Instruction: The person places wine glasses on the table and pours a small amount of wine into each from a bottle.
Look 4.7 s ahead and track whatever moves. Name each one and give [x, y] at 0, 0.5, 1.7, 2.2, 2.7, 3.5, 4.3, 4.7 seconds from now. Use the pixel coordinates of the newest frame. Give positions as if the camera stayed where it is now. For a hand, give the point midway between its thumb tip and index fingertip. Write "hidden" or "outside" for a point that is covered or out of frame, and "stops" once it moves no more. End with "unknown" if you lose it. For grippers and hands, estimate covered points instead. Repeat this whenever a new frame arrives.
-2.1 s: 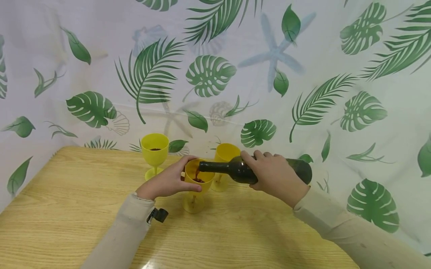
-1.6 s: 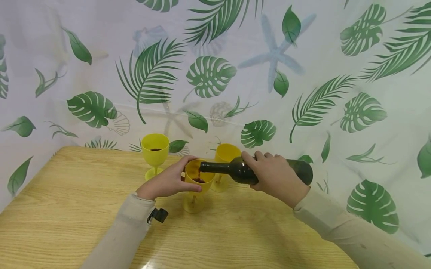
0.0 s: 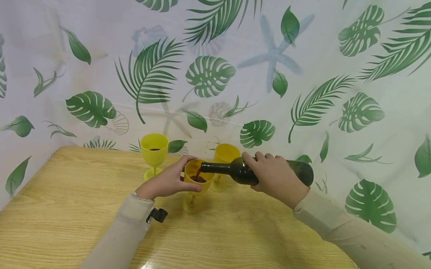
dark green wine bottle: [257, 171] [258, 171] [258, 172] [255, 173] [246, 176] [234, 178] [255, 176] [260, 176]
right hand: [253, 171] [253, 171] [254, 172] [250, 174] [243, 174] [234, 173] [254, 166] [259, 167]

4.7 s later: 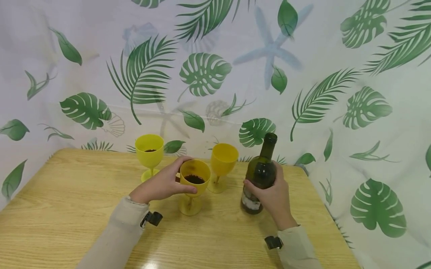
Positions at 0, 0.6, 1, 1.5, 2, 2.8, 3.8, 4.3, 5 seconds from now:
dark green wine bottle: [259, 176] [264, 175] [265, 176] [267, 175] [268, 175] [270, 175] [269, 173] stops
right hand: [259, 168] [264, 167] [265, 168] stops

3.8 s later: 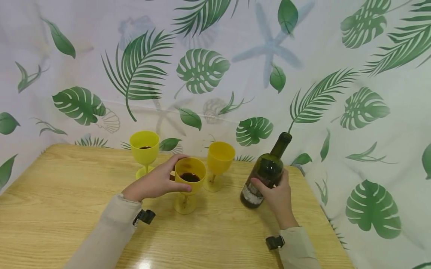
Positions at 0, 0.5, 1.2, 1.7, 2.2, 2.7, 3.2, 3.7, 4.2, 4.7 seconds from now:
orange-yellow plastic wine glass: [189, 182] [189, 183] [189, 183] [190, 182] [191, 181] [192, 170] [192, 161] [186, 154] stops
left hand: [200, 169] [201, 169] [201, 169] [200, 175] [202, 173] [203, 163] [203, 153] [197, 149] [195, 150] [205, 171]

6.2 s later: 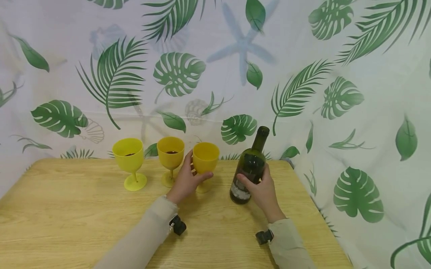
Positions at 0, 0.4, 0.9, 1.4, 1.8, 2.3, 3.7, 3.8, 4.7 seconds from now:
orange-yellow plastic wine glass: [205, 164] [205, 163] [203, 166] [195, 182] [185, 197] [177, 200] [177, 192] stops
left hand: [211, 157] [212, 157] [212, 160] [206, 175] [195, 190] [187, 192] [188, 178] stops

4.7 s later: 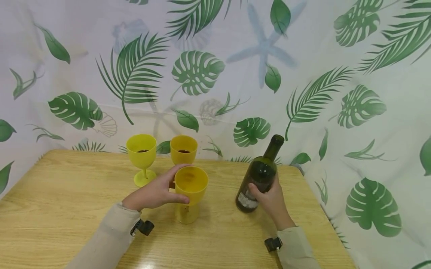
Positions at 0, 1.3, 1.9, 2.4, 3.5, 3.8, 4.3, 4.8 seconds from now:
dark green wine bottle: [259, 176] [247, 183] [243, 185] [241, 185] [245, 186] [250, 184] [253, 180] [255, 180]
right hand: [260, 170] [245, 182] [241, 184] [240, 183] [243, 181] [250, 175] [252, 176] [255, 177]

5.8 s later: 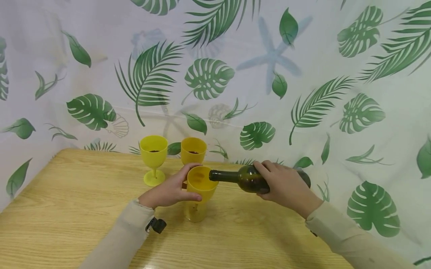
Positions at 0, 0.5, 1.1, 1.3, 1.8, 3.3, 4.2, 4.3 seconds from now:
dark green wine bottle: [260, 179] [261, 177] [262, 174] [262, 174] [262, 171] [260, 169] stops
right hand: [259, 176] [259, 175] [260, 174] [260, 174] [260, 172] [258, 170] stops

